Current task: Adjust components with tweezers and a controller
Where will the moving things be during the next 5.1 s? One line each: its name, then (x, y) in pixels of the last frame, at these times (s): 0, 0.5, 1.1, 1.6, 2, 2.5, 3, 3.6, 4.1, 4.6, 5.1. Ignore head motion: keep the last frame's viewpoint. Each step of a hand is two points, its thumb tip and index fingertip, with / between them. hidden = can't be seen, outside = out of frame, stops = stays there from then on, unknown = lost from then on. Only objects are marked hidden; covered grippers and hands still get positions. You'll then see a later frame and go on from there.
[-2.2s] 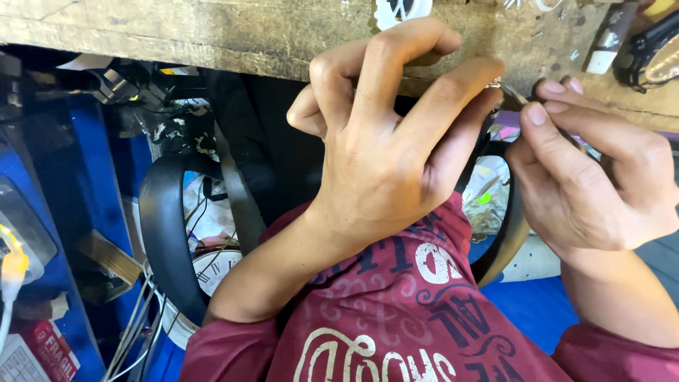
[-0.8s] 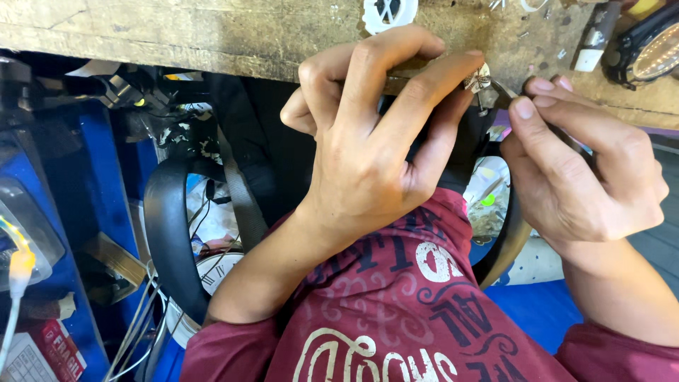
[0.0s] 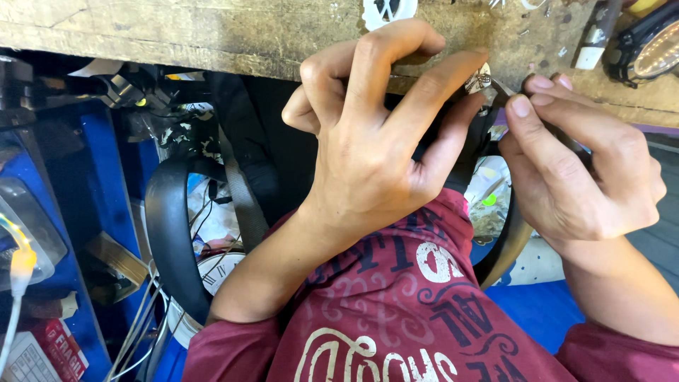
metal tweezers: (544, 123) (542, 126) (544, 126) (546, 129) (547, 132) (548, 132) (553, 129) (548, 129) (541, 136) (539, 141) (538, 143)
left hand: (470, 81)/(478, 61) (470, 81)/(477, 65) (455, 88)/(491, 61) (448, 87)/(483, 85) (458, 84)/(488, 86) (475, 86)/(487, 48) (469, 89)/(479, 59) (477, 86)/(480, 62) (477, 88)/(481, 61) (476, 90)/(480, 63) (477, 90)/(480, 67)
right hand: (522, 101)/(514, 106) (512, 105)/(514, 109) (513, 104)/(515, 107) (513, 104)/(515, 108) (516, 101)/(515, 108) (520, 105)/(514, 108) (527, 101)/(521, 107) (530, 102)/(525, 94) (522, 102)/(514, 104) stops

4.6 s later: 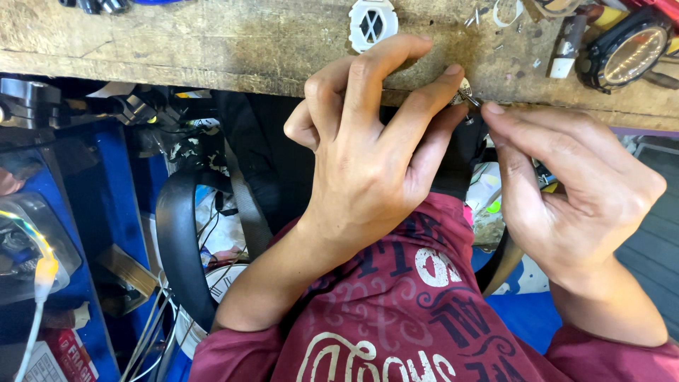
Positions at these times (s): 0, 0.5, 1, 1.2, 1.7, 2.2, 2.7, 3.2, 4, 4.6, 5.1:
metal tweezers: (516, 146) (515, 148) (567, 105) (545, 116) (622, 166) (668, 211) outside outside outside outside outside
small watch movement: (462, 91) (461, 92) (462, 93) (478, 101) (569, 174) (629, 250) (649, 268) (653, 279) (653, 298) (663, 306) outside
watch winding stem with crown: (469, 116) (468, 117) (470, 116) (498, 119) (574, 168) (625, 227) (645, 244) (659, 260) (670, 288) (673, 286) (657, 235)
left hand: (454, 102)/(455, 78) (454, 102)/(455, 81) (455, 94)/(460, 83) (482, 108)/(470, 90) (566, 202)/(561, 160) (607, 270)/(648, 236) (622, 289)/(669, 255) (627, 307)/(667, 264) (628, 329)/(664, 277) (635, 330)/outside (648, 314)/outside
right hand: (496, 114)/(490, 113) (498, 111)/(487, 116) (564, 115)/(589, 90) (491, 128)/(514, 104) (552, 158)/(572, 154) (586, 210)/(619, 206) (601, 224)/(637, 220) (613, 244)/(653, 229) (623, 268)/(662, 265) (625, 261)/(670, 251) (640, 203)/(647, 199)

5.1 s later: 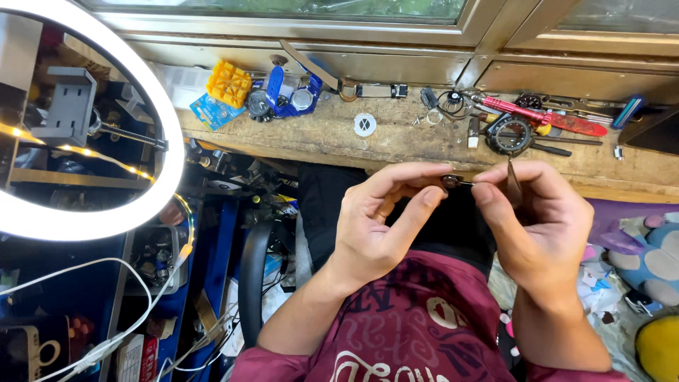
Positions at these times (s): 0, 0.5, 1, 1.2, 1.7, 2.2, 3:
metal tweezers: (513, 184) (480, 170) (454, 152) (446, 147) (436, 147) (432, 149) (455, 121)
small watch movement: (450, 181) (425, 172) (405, 157) (400, 150) (395, 145) (390, 143) (370, 125)
watch winding stem with crown: (467, 184) (438, 175) (417, 160) (413, 154) (409, 149) (414, 151) (432, 129)
left hand: (435, 196)/(444, 172) (427, 179)/(428, 163) (407, 164)/(406, 150) (404, 160)/(402, 146) (395, 153)/(397, 141) (389, 153)/(392, 137) (375, 135)/(371, 120)
right hand: (483, 184)/(489, 183) (452, 175)/(459, 173) (429, 162)/(436, 159) (425, 159)/(430, 154) (422, 153)/(424, 148) (419, 151)/(421, 149) (438, 127)/(443, 123)

